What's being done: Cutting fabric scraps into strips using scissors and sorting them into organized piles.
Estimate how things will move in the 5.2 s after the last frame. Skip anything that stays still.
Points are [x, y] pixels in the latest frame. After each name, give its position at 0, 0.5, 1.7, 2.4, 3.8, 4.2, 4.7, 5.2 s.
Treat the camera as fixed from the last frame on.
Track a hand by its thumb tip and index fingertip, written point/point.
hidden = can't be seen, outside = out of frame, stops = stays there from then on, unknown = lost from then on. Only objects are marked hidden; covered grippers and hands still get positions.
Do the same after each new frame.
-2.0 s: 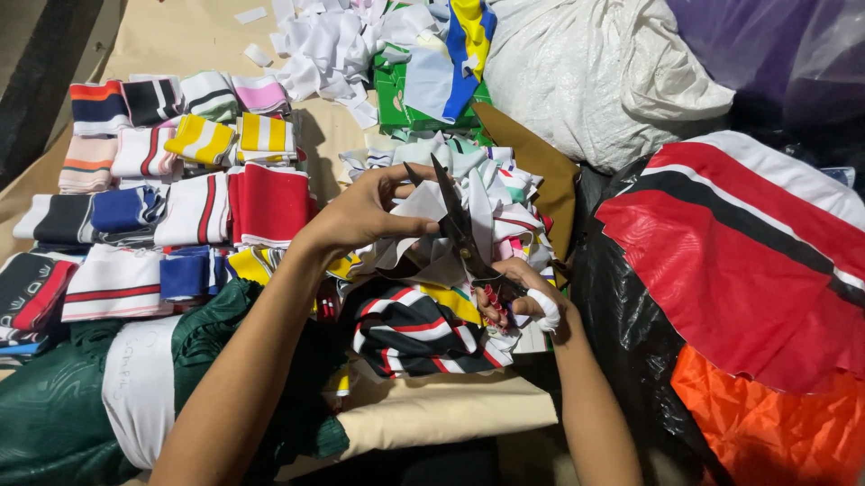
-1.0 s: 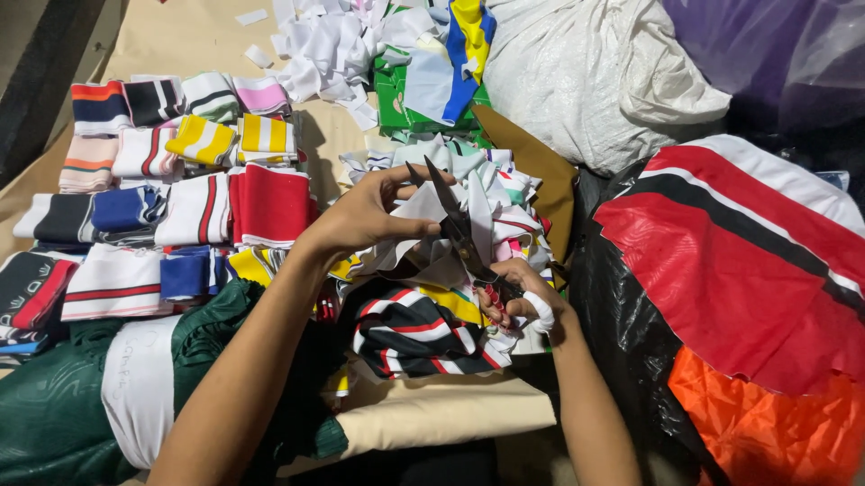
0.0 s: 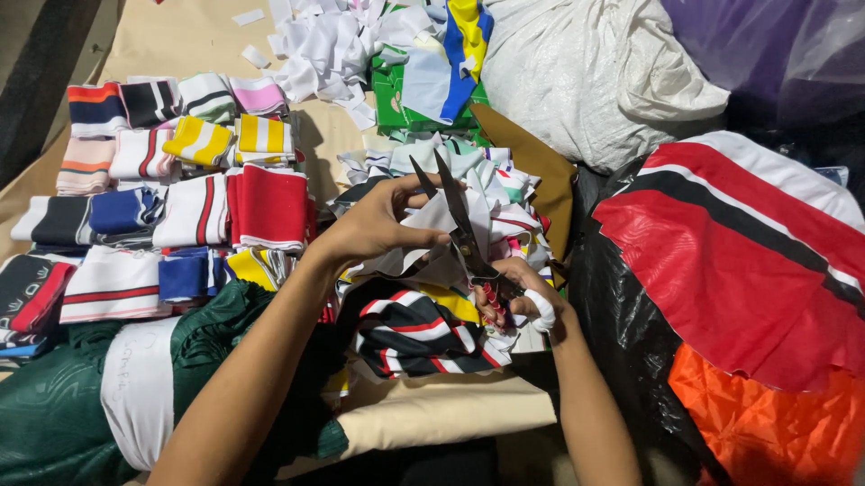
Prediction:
large black scissors: [468, 246] [470, 248] hidden hidden [448, 192] stops
white and maroon fabric strip: [430, 220] [436, 227] [425, 204] [399, 211] [439, 216] [442, 215] [415, 198] [411, 205]
left hand: [446, 239]/[457, 185] [450, 250]/[464, 195] [434, 209]/[424, 181] [412, 224]/[410, 201] [438, 211]/[439, 207] [463, 213]/[468, 204] [397, 148]/[434, 144] [389, 146]/[392, 175]
right hand: [505, 310]/[481, 303] [507, 316]/[480, 303] [442, 209]/[448, 202] [414, 133]/[411, 150] [454, 225]/[442, 195] [451, 226]/[447, 243] [426, 238]/[425, 248] [444, 223]/[445, 231]

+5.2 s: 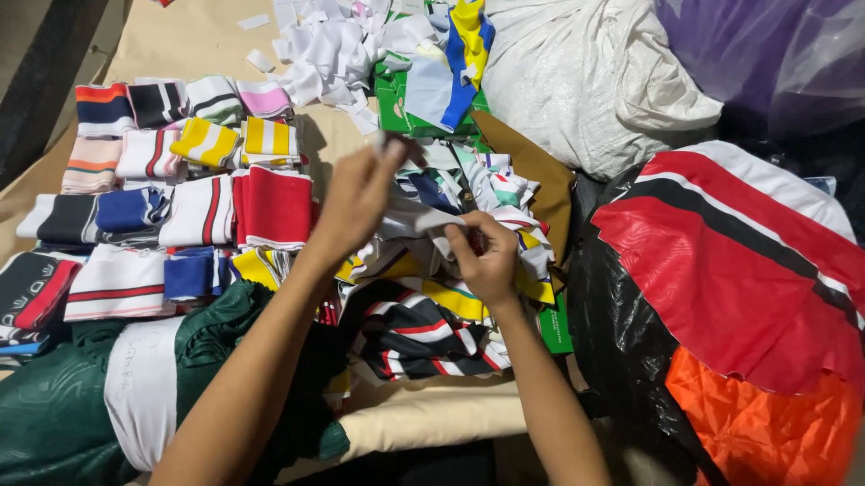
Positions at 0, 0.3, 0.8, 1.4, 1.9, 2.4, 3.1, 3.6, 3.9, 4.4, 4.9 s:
white and maroon fabric strip: [416, 209] [440, 217] [378, 189] [434, 205] [405, 209] [417, 228] [432, 238] [442, 249] [442, 252] [437, 229] [439, 235]
left hand: [397, 152]/[399, 180] [436, 186]/[423, 209] [288, 108]/[308, 128] [445, 187]/[462, 194] [392, 152]/[417, 135] [430, 173]/[439, 155] [459, 191]/[477, 201] [437, 188]/[479, 171] [460, 224]/[469, 224] [441, 189]/[457, 192] [460, 201]/[478, 194]
right hand: [448, 227]/[449, 235] [452, 223]/[454, 237] [442, 236]/[447, 243] [467, 228]/[470, 211] [436, 248]/[434, 244] [442, 231]/[447, 218] [446, 226]/[435, 232] [455, 222]/[453, 216] [461, 219]/[458, 207] [461, 219]/[473, 208] [456, 226]/[447, 245]

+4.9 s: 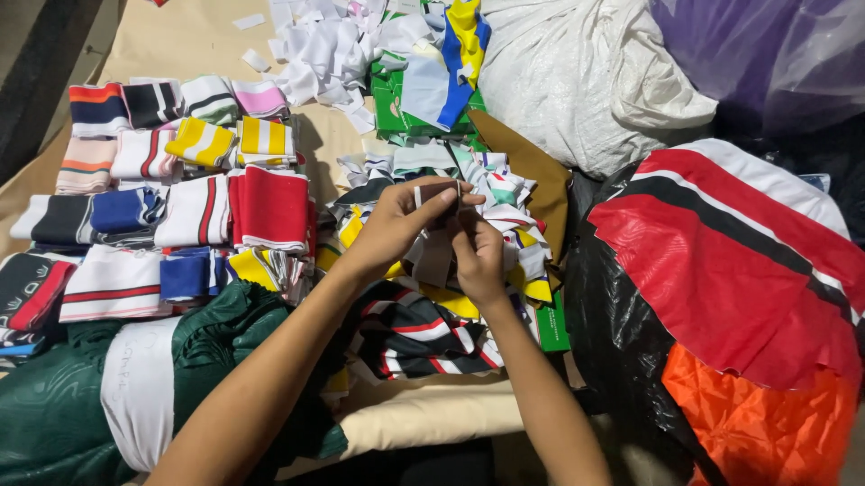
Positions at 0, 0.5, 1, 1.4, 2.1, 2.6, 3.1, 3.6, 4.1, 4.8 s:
white and maroon fabric strip: [437, 229] [408, 207] [410, 209] [367, 222] [422, 205] [437, 232] [447, 231] [452, 227] [430, 218] [390, 204]
left hand: [457, 195]/[475, 188] [375, 145]/[398, 142] [341, 131]/[365, 128] [265, 112]/[294, 107] [420, 159]/[447, 165] [448, 189]/[470, 189] [472, 243]/[487, 182] [473, 199]/[466, 249] [450, 184]/[478, 186] [311, 123]/[336, 126]
right hand: [454, 221]/[445, 240] [418, 234]/[419, 252] [465, 229]/[480, 252] [442, 225]/[462, 247] [435, 243]/[432, 223] [462, 208]/[434, 223] [463, 216]/[456, 215] [463, 217]/[451, 213] [428, 224]/[421, 211] [413, 247]/[421, 271]

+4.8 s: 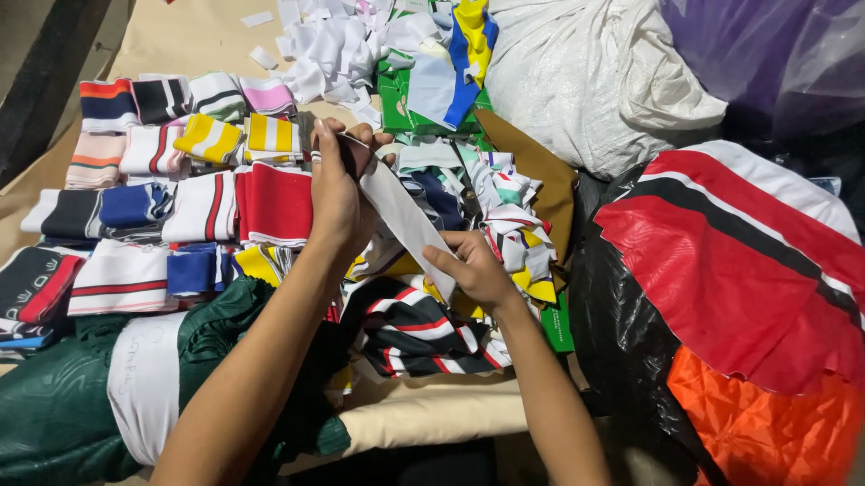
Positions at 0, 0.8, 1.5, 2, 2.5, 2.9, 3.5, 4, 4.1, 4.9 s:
white and maroon fabric strip: [396, 205] [454, 240] [449, 220] [442, 189] [456, 218] [454, 219] [437, 206] [419, 193] [418, 192] [449, 211]
left hand: [319, 123]/[343, 126] [442, 197]/[454, 200] [469, 237]/[471, 262] [458, 205]/[480, 174] [455, 184]/[433, 215] [472, 229]/[483, 202] [443, 188]/[463, 186] [409, 151]/[435, 164] [405, 148]/[432, 158] [460, 190]/[486, 193]
right hand: [418, 248]/[425, 272] [481, 243]/[456, 246] [550, 195]/[469, 176] [453, 231]/[451, 208] [461, 218]/[450, 213] [461, 231]/[448, 221] [452, 230]/[453, 219] [428, 231]/[427, 227] [424, 233]/[426, 224] [458, 228]/[445, 235]

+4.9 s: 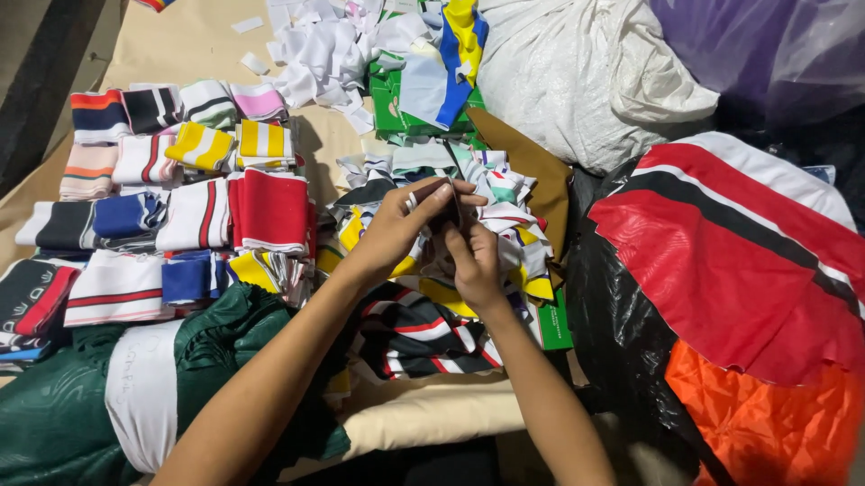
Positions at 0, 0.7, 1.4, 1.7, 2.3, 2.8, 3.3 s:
white and maroon fabric strip: [442, 212] [408, 217] [450, 228] [444, 231] [440, 208] stops
left hand: [451, 191]/[477, 193] [372, 148]/[392, 162] [440, 195]/[450, 231] [472, 241]/[458, 260] [456, 203]/[477, 180] [458, 211]/[466, 191] [450, 210]/[456, 192]
right hand: [452, 229]/[439, 236] [413, 232]/[409, 262] [466, 222]/[444, 230] [491, 212]/[442, 189] [445, 228]/[435, 217] [453, 220]/[443, 220] [457, 214]/[462, 201]

